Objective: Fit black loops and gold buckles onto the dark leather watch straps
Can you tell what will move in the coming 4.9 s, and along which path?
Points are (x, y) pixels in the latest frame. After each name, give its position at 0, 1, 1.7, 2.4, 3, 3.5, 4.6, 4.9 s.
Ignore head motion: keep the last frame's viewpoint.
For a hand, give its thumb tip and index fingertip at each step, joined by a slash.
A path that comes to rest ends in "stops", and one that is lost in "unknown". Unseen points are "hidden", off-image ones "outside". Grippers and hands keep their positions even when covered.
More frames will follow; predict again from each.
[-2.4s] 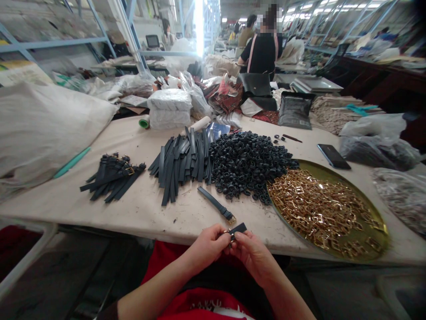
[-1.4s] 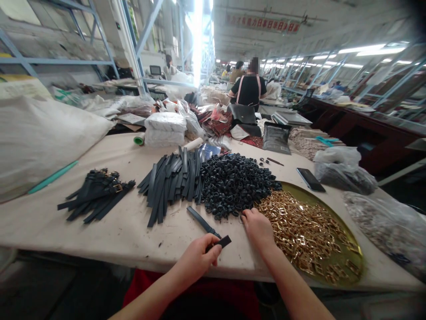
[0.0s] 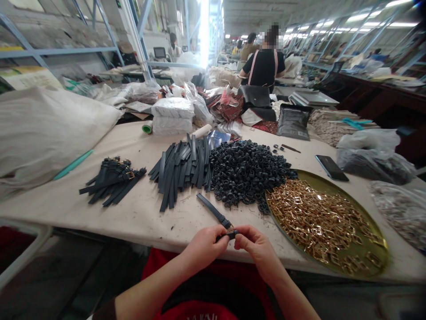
dark leather watch strap: (226, 236) (232, 240) (224, 245) (226, 250) (229, 253) (227, 255) (225, 218) (219, 221)
dark leather strap with gold buckle: (214, 211) (214, 211) (214, 211) (214, 211) (214, 211) (214, 211) (214, 211) (191, 207)
gold buckle: hidden (224, 238) (237, 247) (241, 249) hidden hidden hidden hidden
small black loop: (235, 234) (230, 240) (233, 245) (228, 251) (231, 254) (229, 256) (228, 221) hidden
left hand: (228, 238)/(230, 245) (222, 241)/(226, 231) (228, 250)/(225, 250) (226, 255)/(234, 255) (228, 256)/(234, 256) (225, 261)/(236, 252) (226, 221)/(224, 215) (215, 222)/(218, 215)
right hand: (235, 235)/(233, 232) (242, 232)/(229, 238) (236, 239)/(233, 249) (231, 246)/(231, 248) (236, 248)/(231, 251) (237, 256)/(233, 258) (233, 221)/(231, 220) (220, 229)/(220, 213)

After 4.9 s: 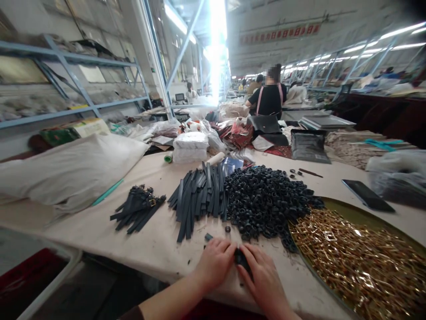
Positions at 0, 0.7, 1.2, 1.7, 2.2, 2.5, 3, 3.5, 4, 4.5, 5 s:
dark leather watch strap: (240, 258) (222, 264) stops
dark leather strap with gold buckle: (210, 239) (222, 253) stops
dark leather watch strap: hidden (212, 197) (225, 269) (223, 280) (242, 261) (245, 267) (248, 274) (252, 271) (254, 263) (248, 259) (243, 256)
gold buckle: hidden hidden hidden hidden hidden hidden hidden hidden (294, 245) (257, 264) (250, 264)
small black loop: hidden hidden hidden (253, 242) (257, 254) (252, 262) (250, 273) hidden hidden hidden hidden
left hand: (235, 257)/(238, 249) (210, 209)/(213, 201) (236, 262)/(241, 257) (234, 271)/(241, 258) (240, 268)/(244, 274) (244, 269)/(246, 284) (248, 277)/(246, 293) (256, 281)/(258, 266) (255, 269)/(255, 277) (254, 270)/(251, 274) (247, 267)/(246, 271)
right hand: (241, 267)/(240, 247) (243, 262)/(243, 241) (248, 237)/(244, 237) (254, 244)/(256, 243) (259, 253)/(260, 260) (255, 261)/(253, 258) (251, 273)/(252, 275) (276, 257)/(275, 267) (296, 246)/(296, 251) (254, 264)/(259, 274) (253, 278)/(252, 279)

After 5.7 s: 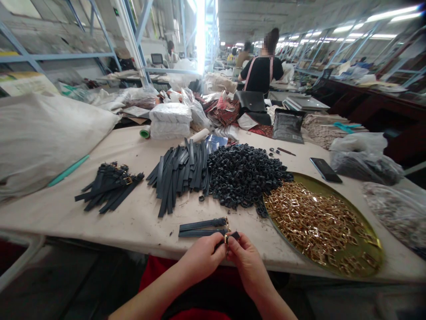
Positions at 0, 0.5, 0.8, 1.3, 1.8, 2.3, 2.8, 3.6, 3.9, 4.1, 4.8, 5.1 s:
dark leather watch strap: (225, 240) (228, 239) (230, 240) (231, 244) (235, 250) (232, 242) (222, 226) (222, 236) (222, 242) (223, 241) (228, 251) (226, 248)
gold buckle: (226, 239) (224, 240) (224, 243) (223, 244) (225, 252) (227, 241) hidden hidden hidden hidden hidden hidden
small black loop: hidden hidden hidden hidden hidden hidden (242, 208) (232, 230) (228, 240) (227, 240) (231, 251) (231, 248)
left hand: (227, 245)/(228, 252) (228, 244)/(225, 251) (228, 248)/(226, 253) (226, 247)/(224, 253) (231, 259)/(223, 264) (231, 249)/(226, 243) (223, 230)/(222, 238) (223, 236)/(224, 246) (224, 245)/(224, 256) (225, 245)/(228, 253) (226, 251)/(226, 240) (224, 255)/(223, 252)
right hand: (228, 239)/(228, 239) (230, 240)/(227, 245) (230, 242)/(229, 246) (228, 247)/(230, 247) (228, 252)/(234, 253) (230, 245)/(229, 247) (242, 210)/(242, 211) (233, 230)/(233, 235) (229, 239)/(230, 238) (229, 238)/(227, 237) (229, 243)/(224, 246) (234, 242)/(229, 249)

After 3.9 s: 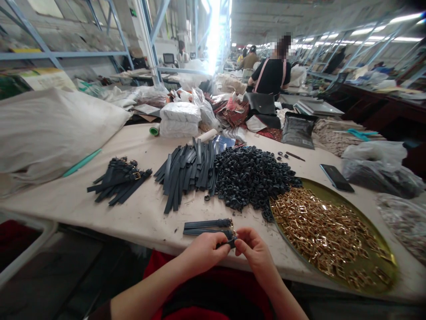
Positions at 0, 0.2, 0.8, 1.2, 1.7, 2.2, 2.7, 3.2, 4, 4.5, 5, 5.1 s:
dark leather watch strap: (201, 232) (201, 232) (201, 232) (201, 232) (201, 232) (201, 232) (201, 232) (201, 232) (182, 233) (115, 187) hidden hidden
dark leather strap with gold buckle: (208, 224) (208, 224) (208, 224) (208, 224) (208, 224) (208, 224) (208, 224) (208, 224) (190, 225) (121, 184) hidden hidden
dark leather watch strap: (228, 243) (229, 242) (234, 251) (232, 248) (227, 252) (229, 252) (233, 257) (231, 259) (226, 227) (126, 184) hidden hidden
gold buckle: hidden hidden hidden hidden (243, 248) (242, 247) (247, 252) (246, 260) hidden hidden hidden hidden
small black loop: (234, 241) (233, 241) (237, 252) (237, 249) (229, 254) (231, 253) (235, 258) (233, 260) hidden hidden hidden hidden
left hand: (230, 245)/(229, 257) (231, 246)/(233, 253) (232, 252)/(231, 241) (230, 255)/(228, 253) (231, 260)/(236, 248) (233, 256)/(234, 244) (234, 260)/(228, 276) (231, 265)/(228, 280) (219, 235)/(223, 221) (138, 184)/(138, 171) (166, 165)/(163, 160) (167, 163)/(167, 159)
right hand: (235, 240)/(236, 239) (235, 239)/(233, 238) (235, 244)/(229, 246) (240, 243)/(235, 250) (233, 247)/(235, 250) (234, 243)/(235, 246) (240, 253)/(239, 256) (238, 254)/(235, 256) (224, 230)/(226, 217) unknown

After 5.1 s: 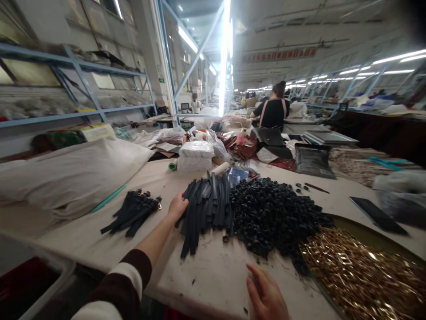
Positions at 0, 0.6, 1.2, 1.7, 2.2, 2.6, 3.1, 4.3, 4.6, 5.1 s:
dark leather watch strap: (186, 197) (231, 272) (256, 286) (262, 302) (269, 291) (261, 291) (261, 279) (260, 299) (260, 296) (268, 295)
gold buckle: hidden hidden hidden hidden hidden (315, 261) (273, 289) (267, 297) (262, 294) (258, 296)
small black loop: hidden (252, 255) (262, 282) (264, 303) hidden hidden hidden hidden hidden hidden
left hand: (187, 198)/(186, 194) (237, 271)/(239, 279) (254, 290)/(254, 306) (264, 308)/outside (269, 301)/(268, 288) (259, 303)/(262, 307) (273, 291)/(269, 294) (261, 303)/outside (263, 302)/(261, 316) (266, 301)/(262, 316)
right hand: (251, 282)/(250, 268) (255, 256)/(254, 258) (262, 283)/(260, 280) (265, 305)/(264, 302) (291, 281)/(288, 277) (328, 270)/(323, 272) (275, 290)/(281, 297) (270, 294)/(268, 291) (268, 293)/(265, 295) (272, 293)/(265, 302)

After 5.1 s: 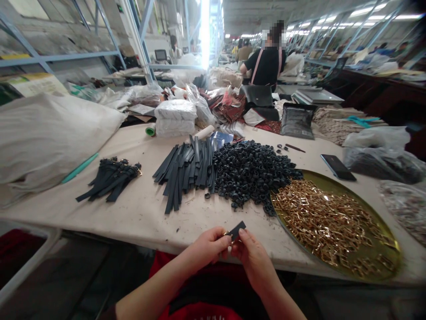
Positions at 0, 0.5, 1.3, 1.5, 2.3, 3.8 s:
dark leather watch strap: (235, 232) (236, 238) (236, 243) (239, 239) (232, 218) (227, 238)
small black loop: hidden hidden hidden hidden (240, 219) (237, 243)
left hand: (232, 237)/(229, 247) (232, 247)/(228, 254) (230, 245)/(224, 254) (233, 247)/(226, 252) (228, 221)/(227, 229) (231, 240)/(225, 236)
right hand: (238, 230)/(233, 237) (233, 241)/(231, 246) (232, 243)/(235, 247) (235, 240)/(237, 244) (242, 213)/(239, 218) (235, 240)/(230, 242)

